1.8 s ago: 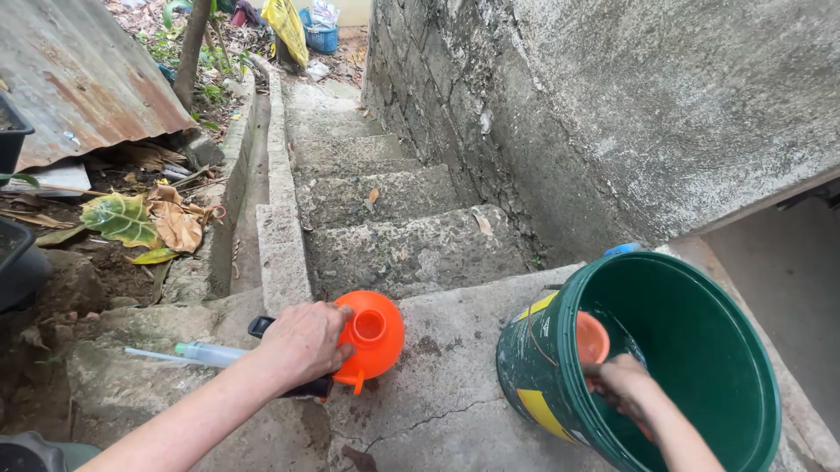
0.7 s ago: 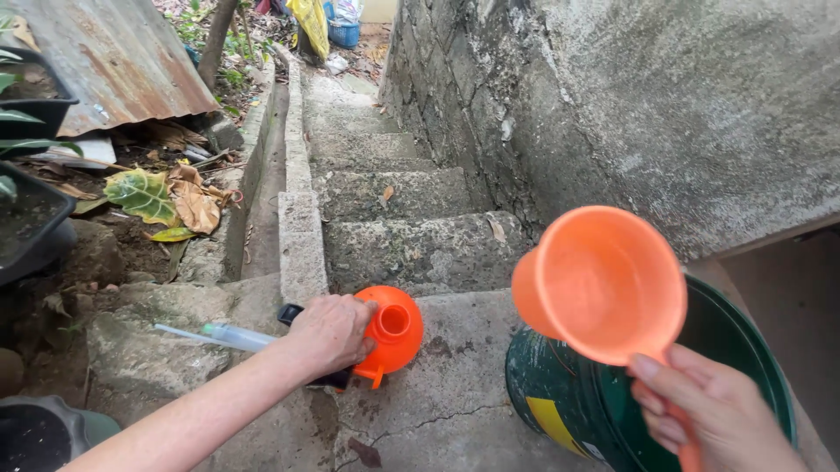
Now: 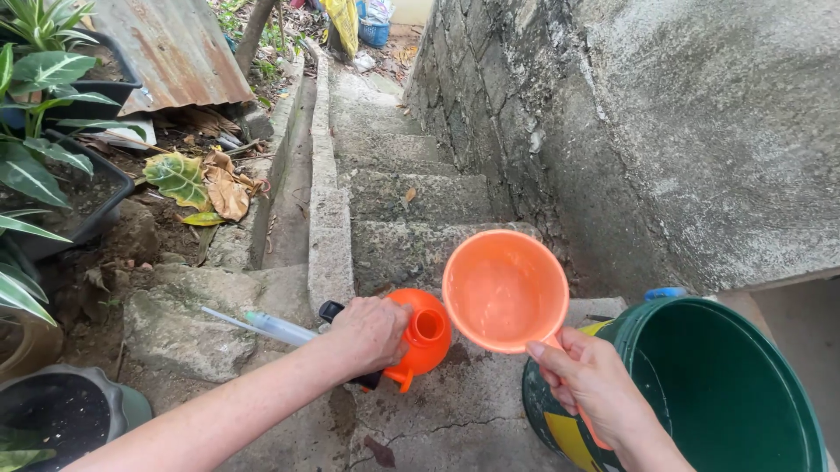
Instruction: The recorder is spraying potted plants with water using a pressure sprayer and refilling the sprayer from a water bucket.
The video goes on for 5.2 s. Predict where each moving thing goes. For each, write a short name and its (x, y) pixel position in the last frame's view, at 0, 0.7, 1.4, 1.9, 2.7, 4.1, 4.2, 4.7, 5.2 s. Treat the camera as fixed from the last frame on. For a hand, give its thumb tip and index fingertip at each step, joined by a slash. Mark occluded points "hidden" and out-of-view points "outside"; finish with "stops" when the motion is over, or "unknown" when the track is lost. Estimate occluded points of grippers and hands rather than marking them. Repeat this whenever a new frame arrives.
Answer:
orange plastic water dipper: (505, 292) (501, 305) (505, 308) (510, 304) (517, 296) (518, 284) (518, 283) (517, 277) (514, 277)
right hand: (532, 346)/(543, 361) (527, 356)/(542, 373) (533, 360)/(542, 376) (536, 356)/(547, 367) (543, 347)/(561, 362) (545, 338)/(570, 342) stops

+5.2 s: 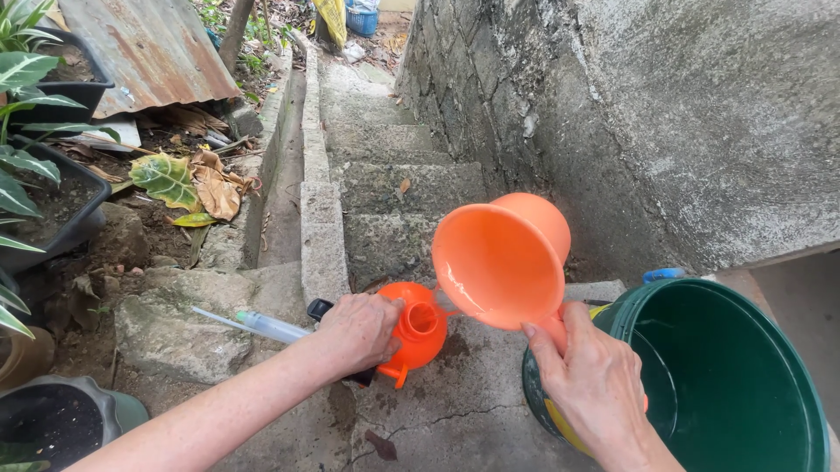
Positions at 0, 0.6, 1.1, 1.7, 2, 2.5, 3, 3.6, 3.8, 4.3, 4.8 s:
orange plastic water dipper: (503, 262) (492, 266) (477, 268) (469, 270) (696, 277) (652, 360) (625, 363) (780, 353) (763, 312) (558, 277) (487, 284)
right hand: (531, 329)/(556, 326) (520, 335)/(545, 333) (504, 344)/(526, 335) (498, 352)/(516, 343) (653, 420)/(680, 412) (651, 384)/(656, 384) (617, 387)/(631, 402) (804, 426)/(797, 443) (801, 400)/(787, 415) (590, 341)/(592, 350) (518, 333)/(532, 350)

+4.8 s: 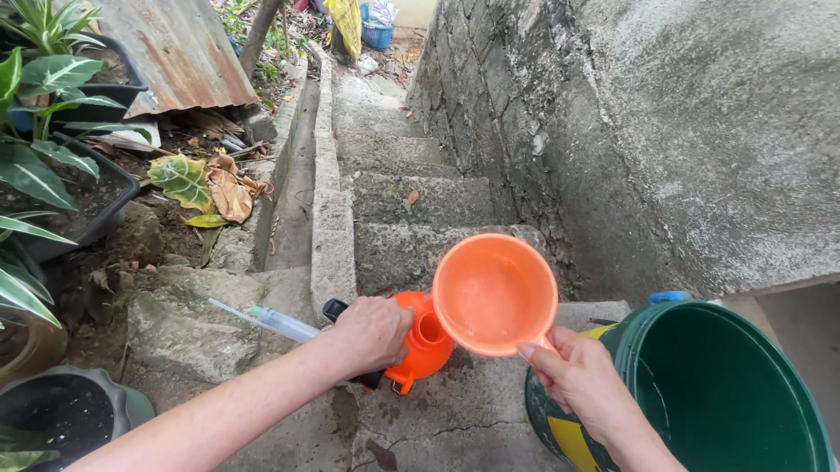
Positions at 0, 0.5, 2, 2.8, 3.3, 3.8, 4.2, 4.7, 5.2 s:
orange plastic water dipper: (495, 295) (499, 306) (532, 288) (532, 282) (532, 278) (540, 278) (711, 324) (738, 401) (649, 413)
black and orange sprayer pump head: (361, 368) (361, 369) (360, 370) (360, 370) (360, 370) (359, 369) (359, 370) (358, 363) (387, 297)
left hand: (397, 339)/(392, 327) (398, 339)/(393, 328) (399, 342)/(392, 327) (398, 343)/(394, 324) (397, 346)/(394, 326) (397, 347)/(395, 325) (397, 349)/(395, 326) (395, 345)/(398, 320) (369, 236)/(376, 239)
right hand: (524, 344)/(537, 362) (528, 358)/(535, 373) (551, 338)/(570, 345) (549, 336)/(575, 338) (546, 341)/(569, 335) (553, 337)/(574, 337) (722, 409)/(717, 409) (747, 457)/(757, 465) (638, 443)/(649, 438)

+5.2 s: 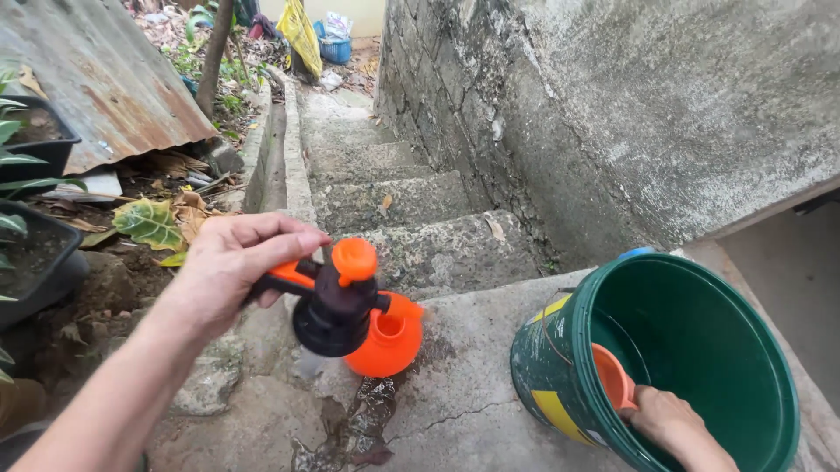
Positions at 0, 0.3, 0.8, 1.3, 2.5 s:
orange plastic water dipper: (612, 378) (587, 373) stops
black and orange sprayer pump head: (336, 299) (357, 260) (390, 255) (403, 299) (394, 317)
left hand: (309, 243)/(320, 246) (290, 199)/(311, 209) (330, 203)/(348, 209) (369, 257)/(376, 261) (337, 325)/(339, 297)
right hand: (619, 410)/(631, 404) (619, 340)/(645, 324) (472, 300)/(491, 275) (453, 334)/(479, 254) (436, 318)/(431, 282)

